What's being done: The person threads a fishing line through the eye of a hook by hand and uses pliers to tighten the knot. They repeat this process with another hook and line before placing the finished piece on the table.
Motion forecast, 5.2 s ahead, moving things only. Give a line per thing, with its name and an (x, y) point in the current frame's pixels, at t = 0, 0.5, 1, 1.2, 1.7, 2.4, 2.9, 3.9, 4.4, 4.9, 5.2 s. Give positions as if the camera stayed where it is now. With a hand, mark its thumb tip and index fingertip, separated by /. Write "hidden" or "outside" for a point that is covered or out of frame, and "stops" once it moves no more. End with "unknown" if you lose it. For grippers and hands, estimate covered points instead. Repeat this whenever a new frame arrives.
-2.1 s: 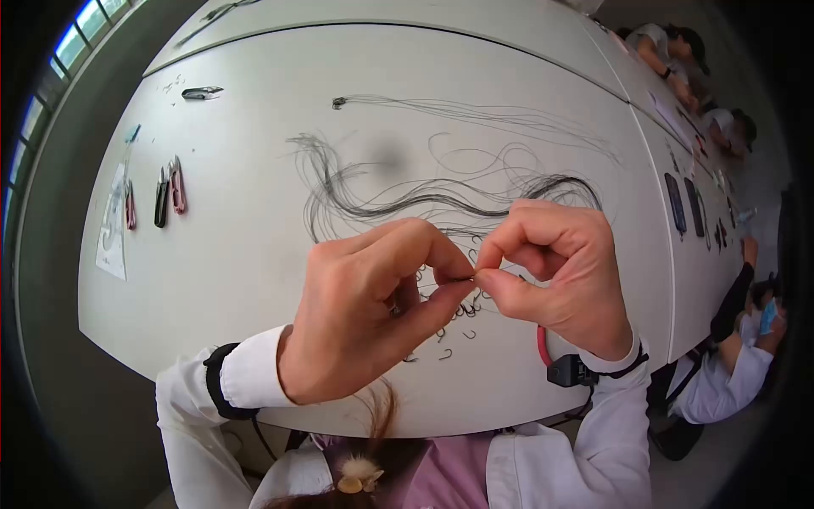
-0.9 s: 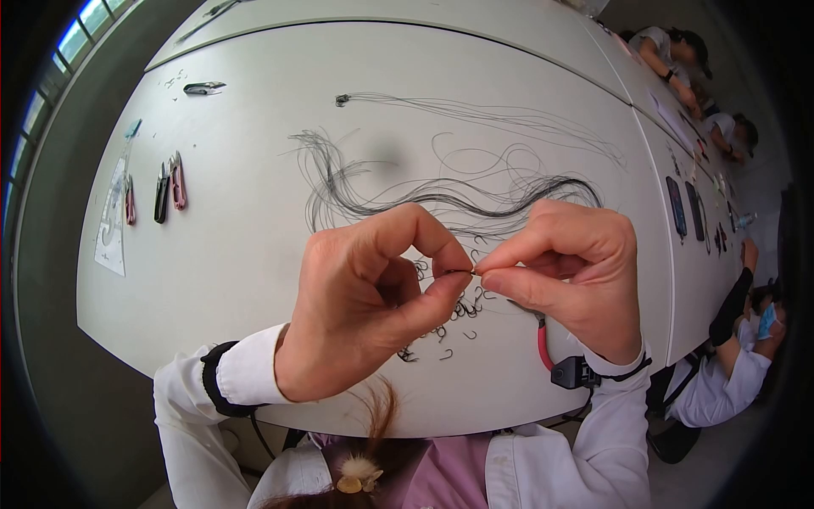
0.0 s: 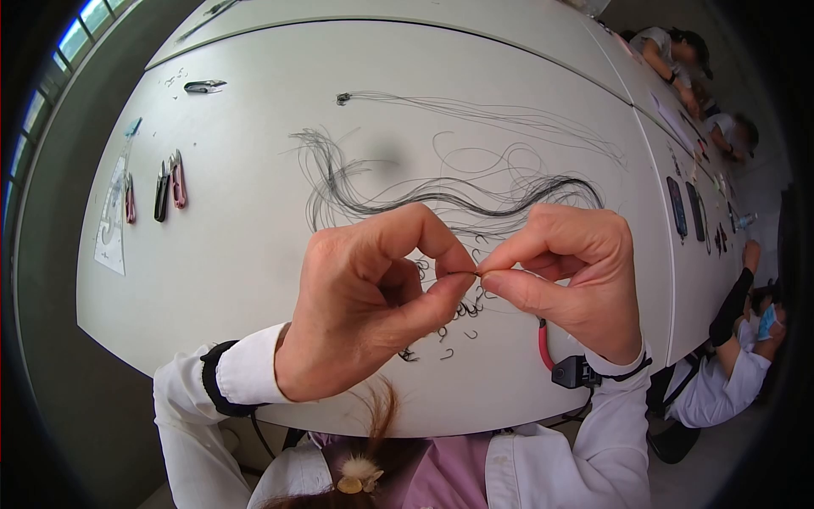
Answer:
small black fishing hook: (474, 274) (472, 275) (475, 277) (476, 276) (470, 267) (443, 244) (486, 304) (458, 268) (464, 277) (464, 270) (471, 271)
thin dark fishing line strand: (481, 272) (477, 271) (483, 274) (481, 273) (480, 266) (443, 271) (491, 275) (483, 274) (477, 280) (471, 270) (479, 270)
left hand: (444, 286)/(436, 281) (443, 285)/(440, 285) (452, 284)/(450, 280) (449, 284)/(447, 280) (443, 275)/(444, 271) (416, 249)/(414, 243) (456, 307)/(462, 305) (442, 276)/(436, 266) (441, 285)/(436, 276) (440, 276)/(432, 274) (447, 284)/(442, 275)
right hand: (491, 281)/(494, 272) (479, 284)/(481, 272) (489, 275)/(497, 278) (487, 273)/(495, 276) (494, 271)/(489, 262) (467, 299)/(475, 297) (512, 251)/(520, 237) (494, 278)/(496, 249) (498, 291)/(496, 281) (485, 286)/(484, 271) (493, 276)/(499, 275)

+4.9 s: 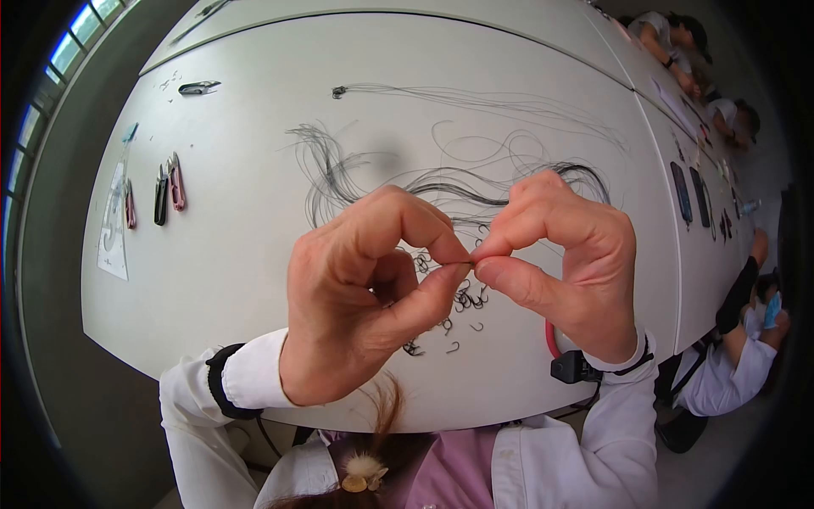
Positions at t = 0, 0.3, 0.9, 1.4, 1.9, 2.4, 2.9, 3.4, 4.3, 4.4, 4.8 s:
small black fishing hook: (467, 262) (475, 263) (448, 227) (423, 204) (452, 226) (468, 251) (478, 262) (457, 246) (429, 209) (443, 223) (456, 236)
thin dark fishing line strand: (474, 262) (482, 262) (461, 251) (431, 215) (466, 208) (492, 232) (493, 238) (451, 233) (444, 216) (458, 221) (451, 210)
left hand: (442, 269)/(433, 267) (450, 277)/(444, 268) (428, 236)/(422, 236) (401, 217)/(387, 216) (420, 244)/(411, 237) (431, 260)/(427, 257) (439, 276)/(438, 274) (423, 255)/(419, 257) (394, 226)/(392, 221) (406, 237)/(401, 237) (419, 249)/(412, 248)
right hand: (489, 278)/(488, 263) (497, 268)/(504, 267) (502, 285)/(515, 265) (411, 247)/(411, 242) (470, 196)/(467, 179) (526, 272)/(519, 246) (502, 234)/(505, 207) (442, 273)/(436, 259) (491, 223)/(465, 192) (496, 236)/(480, 190) (473, 205)/(467, 167)

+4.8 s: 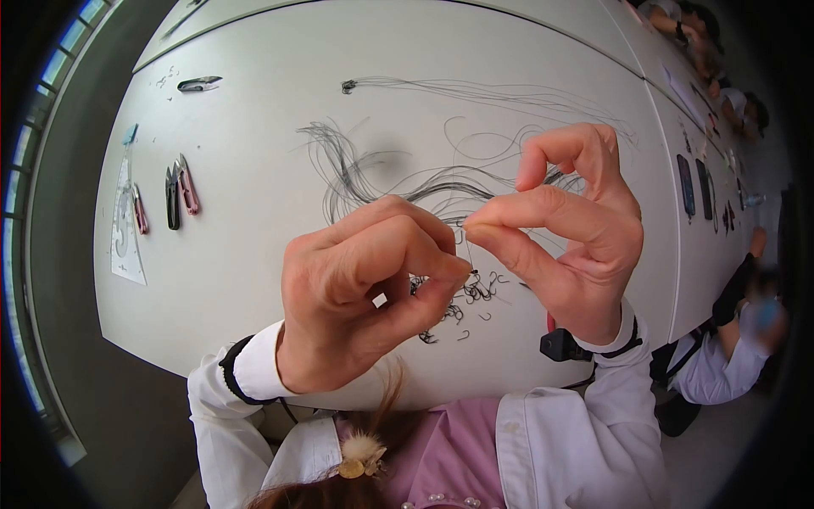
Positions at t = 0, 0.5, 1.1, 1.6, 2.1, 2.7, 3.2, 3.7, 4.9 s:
small black fishing hook: (472, 271) (441, 236) (449, 235) (455, 242) (442, 227) (447, 220) (447, 222) (439, 215) (446, 228)
thin dark fishing line strand: (468, 248) (448, 246) (459, 238) (462, 251) (460, 250) (453, 221) (452, 223) (447, 219) (453, 229)
left hand: (439, 279)/(434, 284) (406, 250)/(404, 259) (418, 246)/(415, 251) (419, 255)/(416, 255) (412, 239)/(408, 233) (421, 237)/(413, 227) (429, 234)/(421, 231) (409, 228)/(403, 223) (413, 246)/(410, 239)
right hand: (488, 240)/(484, 213) (442, 270)/(434, 255) (485, 249)/(483, 225) (464, 222)/(461, 203) (432, 230)/(423, 208) (467, 224)/(468, 211) (474, 226)/(477, 214) (470, 232)/(460, 211) (469, 238)/(460, 221)

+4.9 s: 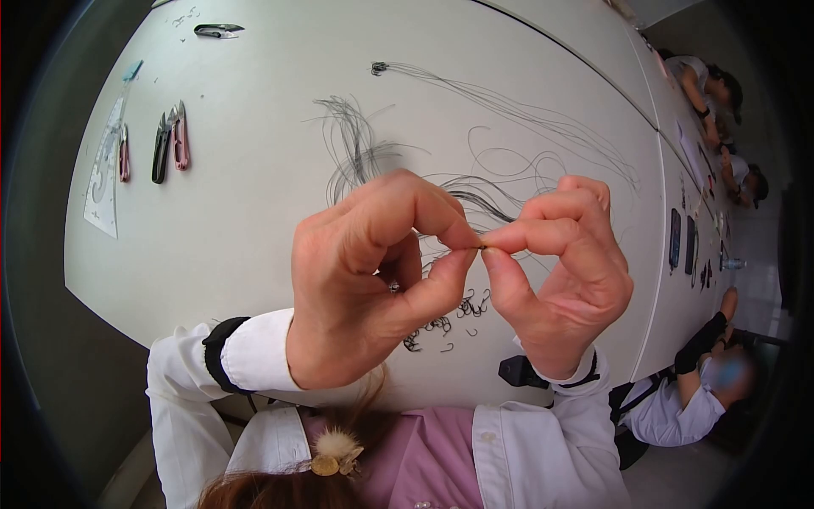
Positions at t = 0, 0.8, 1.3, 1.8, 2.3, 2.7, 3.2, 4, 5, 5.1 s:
small black fishing hook: (481, 247) (474, 237) (469, 227) (494, 259) (494, 264) (474, 231) (475, 232) (494, 259) stops
thin dark fishing line strand: (487, 249) (482, 239) (479, 233) (507, 260) (489, 253) (467, 250) (470, 248) (491, 246) (495, 236) (498, 239)
left hand: (441, 258)/(444, 252) (437, 249)/(437, 242) (435, 238)/(430, 232) (459, 270)/(456, 266) (459, 273)/(454, 275) (436, 238)/(436, 240) (436, 237)/(437, 244) (453, 267)/(455, 265) stops
right hand: (496, 260)/(497, 243) (493, 254)/(499, 229) (453, 250)/(466, 230) (485, 248)/(488, 230) (485, 257)/(489, 241) (471, 274)/(478, 253) (488, 263)/(480, 273) (506, 242)/(520, 224) (501, 235)/(516, 214) (515, 240)/(532, 222)

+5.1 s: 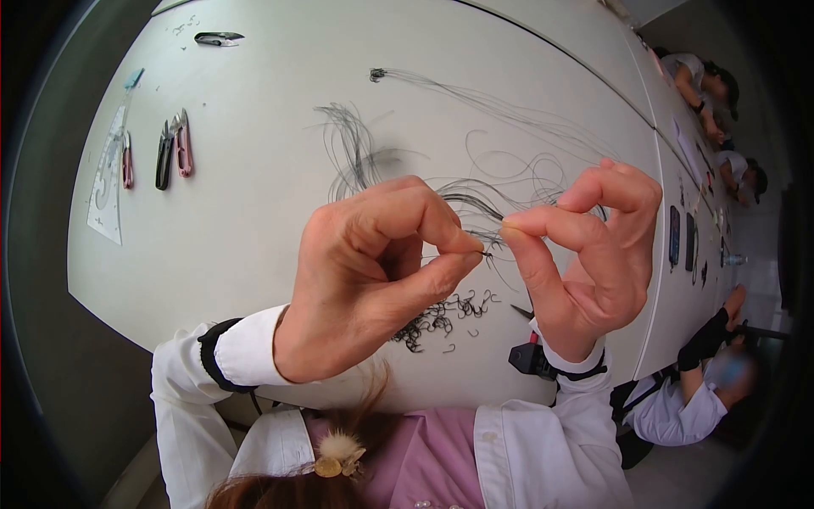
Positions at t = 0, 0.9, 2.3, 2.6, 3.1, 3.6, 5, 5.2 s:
thin dark fishing line strand: (493, 239) (495, 253) (488, 260) (491, 262) (487, 259) (495, 258) (482, 260) (485, 264)
left hand: (456, 267)/(451, 263) (464, 281)/(459, 271) (445, 267)/(451, 259) (450, 268)/(455, 266) (445, 267)/(455, 263) (438, 264)/(448, 260) (459, 266)/(447, 258) (456, 282)/(442, 276)
right hand: (510, 239)/(526, 221) (506, 239)/(518, 233) (492, 271)/(496, 251) (488, 270)/(497, 257) (496, 269)/(502, 257) (500, 265)/(504, 245) (498, 266)/(502, 257) (503, 269)/(507, 260)

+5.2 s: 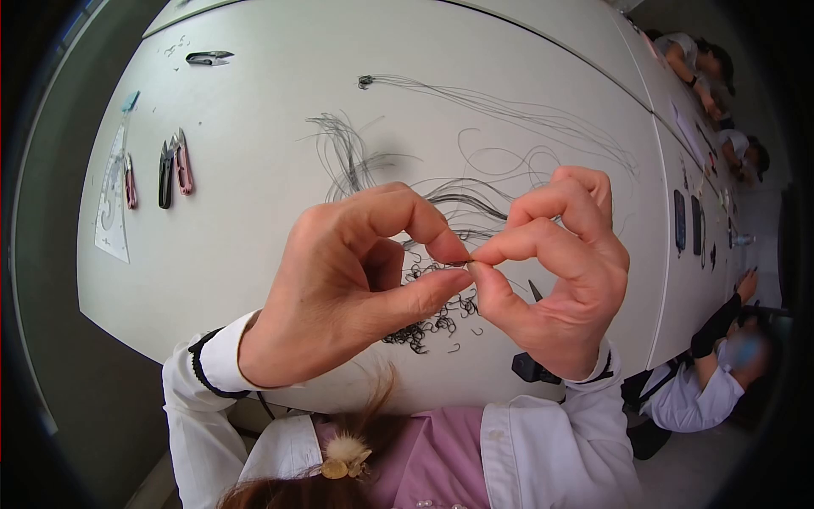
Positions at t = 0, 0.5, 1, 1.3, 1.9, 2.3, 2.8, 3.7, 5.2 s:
small black fishing hook: (464, 262) (433, 205) (427, 203) (438, 209) (459, 239) (460, 247) (440, 218) (447, 237) (435, 226)
thin dark fishing line strand: (473, 262) (439, 232) (423, 225) (429, 228) (466, 246) (462, 236) (453, 240) (453, 242) (430, 237)
left hand: (444, 282)/(429, 277) (421, 213)/(410, 215) (413, 213)/(403, 214) (407, 225)/(399, 226) (422, 252)/(420, 251) (419, 259)/(419, 256) (403, 233)/(405, 227) (416, 245)/(405, 245) (397, 227)/(392, 236)
right hand: (494, 267)/(494, 257) (466, 263)/(481, 196) (411, 259)/(421, 236) (452, 246)/(446, 247) (479, 230)/(486, 211) (483, 222)/(493, 210) (427, 243)/(427, 241) (470, 241)/(469, 221) (447, 255)/(455, 240)

